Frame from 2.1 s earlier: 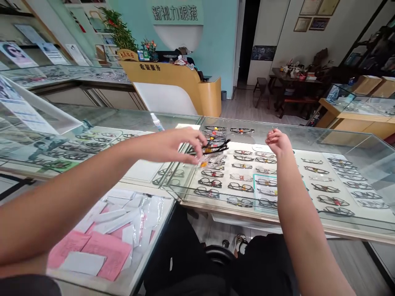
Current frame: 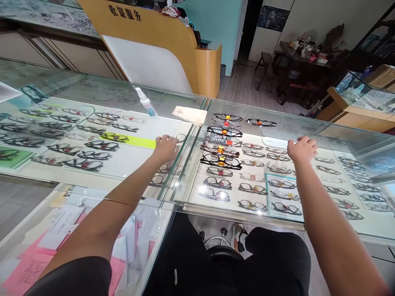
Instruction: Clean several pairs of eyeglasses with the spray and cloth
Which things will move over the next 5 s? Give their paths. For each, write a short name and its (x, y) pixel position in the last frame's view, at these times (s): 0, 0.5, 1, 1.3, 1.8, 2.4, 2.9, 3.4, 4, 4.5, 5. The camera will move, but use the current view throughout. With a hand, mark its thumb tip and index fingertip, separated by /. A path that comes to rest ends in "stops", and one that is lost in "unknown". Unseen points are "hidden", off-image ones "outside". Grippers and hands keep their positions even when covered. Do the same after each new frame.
dark narrow eyeglasses with orange tag: (261, 123) (261, 123) (261, 123) (261, 123) (261, 123) (261, 123) (261, 123) (264, 122) (278, 127) (174, 284) (150, 187)
left hand: (179, 151)/(180, 145) (185, 150)/(188, 142) unknown
right hand: (291, 142)/(296, 141) (292, 142)/(297, 141) (292, 142)/(297, 141) (292, 142)/(297, 141) (291, 142)/(296, 141) (300, 142)/(304, 139) (300, 145)/(299, 140) (297, 138)/(296, 137) (290, 133)/(291, 138) (288, 140)/(286, 141) (287, 140)/(286, 142)

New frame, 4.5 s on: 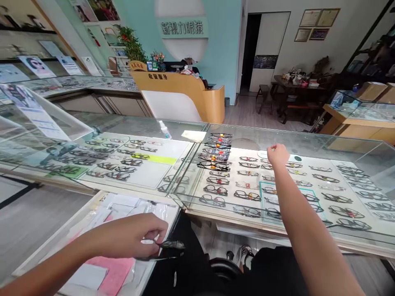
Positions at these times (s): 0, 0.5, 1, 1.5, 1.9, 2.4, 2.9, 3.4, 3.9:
dark narrow eyeglasses with orange tag: (169, 248) (161, 189) (183, 157) (196, 148) (198, 151) (195, 149) (195, 149) (193, 151) (188, 149)
left hand: (154, 248)/(152, 245) (156, 189)/(154, 192) (177, 159)/(178, 160) (194, 151)/(193, 147) (198, 151)/(196, 148) (194, 153)/(192, 149) (199, 155)/(198, 151) (196, 156)/(195, 152) (181, 167)/(188, 163)

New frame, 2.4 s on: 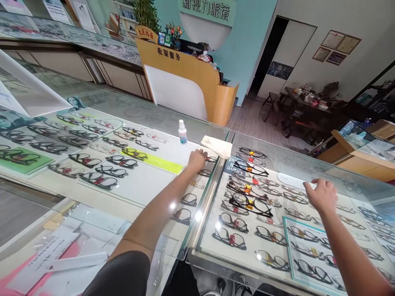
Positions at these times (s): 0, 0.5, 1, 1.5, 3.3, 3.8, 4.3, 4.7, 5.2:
left hand: (207, 163)/(206, 157) (213, 167)/(212, 161) (210, 168)/(209, 162) (196, 185)/(203, 178) (257, 203)/(251, 199) (261, 205)/(251, 201) (249, 206)/(249, 202) (256, 214)/(247, 206) (246, 210)/(246, 210)

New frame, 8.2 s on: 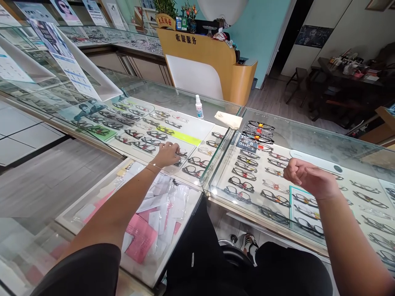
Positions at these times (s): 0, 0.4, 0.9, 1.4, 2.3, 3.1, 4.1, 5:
thin eyeglasses with red tag: (258, 147) (258, 147) (258, 147) (258, 147) (262, 145) (263, 203) (178, 148) (186, 146)
left hand: (178, 157)/(179, 152) (180, 157)/(181, 153) (179, 157)/(180, 149) (170, 202)/(169, 194) (256, 142)/(255, 142) (248, 193)/(240, 192) (171, 149)/(172, 150) (183, 148)/(182, 146)
right hand: (304, 168)/(294, 174) (303, 169)/(293, 174) (305, 169)/(294, 175) (298, 168)/(293, 172) (315, 150)/(307, 156) (307, 149)/(301, 156) (281, 158)/(288, 154) (281, 158)/(290, 153)

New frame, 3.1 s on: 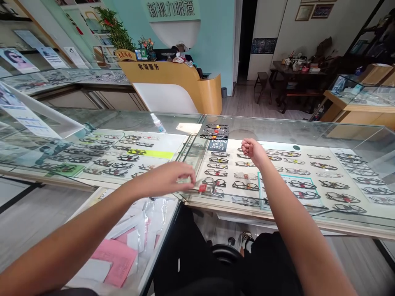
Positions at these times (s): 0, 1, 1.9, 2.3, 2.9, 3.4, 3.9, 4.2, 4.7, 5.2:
thin eyeglasses with red tag: (204, 187) (144, 166) (156, 162) (155, 162) (151, 161) stops
bunch of dark eyeglasses with red and orange tags: (215, 135) (215, 135) (215, 135) (215, 135) (215, 135) (215, 135) (219, 134) (219, 134) (182, 170) (134, 227)
left hand: (194, 183)/(191, 186) (140, 168)/(142, 169) (156, 165)/(154, 163) (151, 164)/(151, 161) (145, 237)/(137, 242) (207, 136)/(205, 139) (214, 137)/(213, 137) (214, 139)/(213, 138) (175, 173)/(176, 173) (124, 233)/(125, 229)
right hand: (243, 137)/(244, 144) (235, 150)/(244, 145) (235, 150)/(245, 144) (235, 150)/(245, 144) (236, 150)/(244, 145) (236, 149)/(243, 144) (235, 149)/(242, 144) (236, 149)/(242, 144) (236, 150)/(243, 144) (239, 150)/(244, 145)

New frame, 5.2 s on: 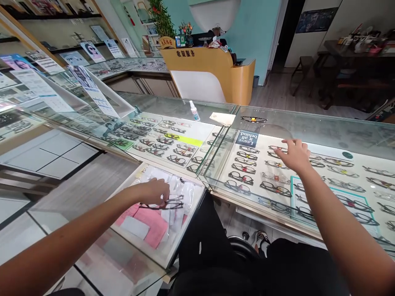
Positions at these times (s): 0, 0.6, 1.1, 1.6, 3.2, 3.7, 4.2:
bunch of dark eyeglasses with red and orange tags: (169, 202) (180, 142) (191, 138) (191, 138) hidden (197, 136) (191, 136)
left hand: (161, 206)/(162, 202) (179, 146)/(178, 146) (188, 140)/(189, 140) (190, 141)/(191, 141) unknown

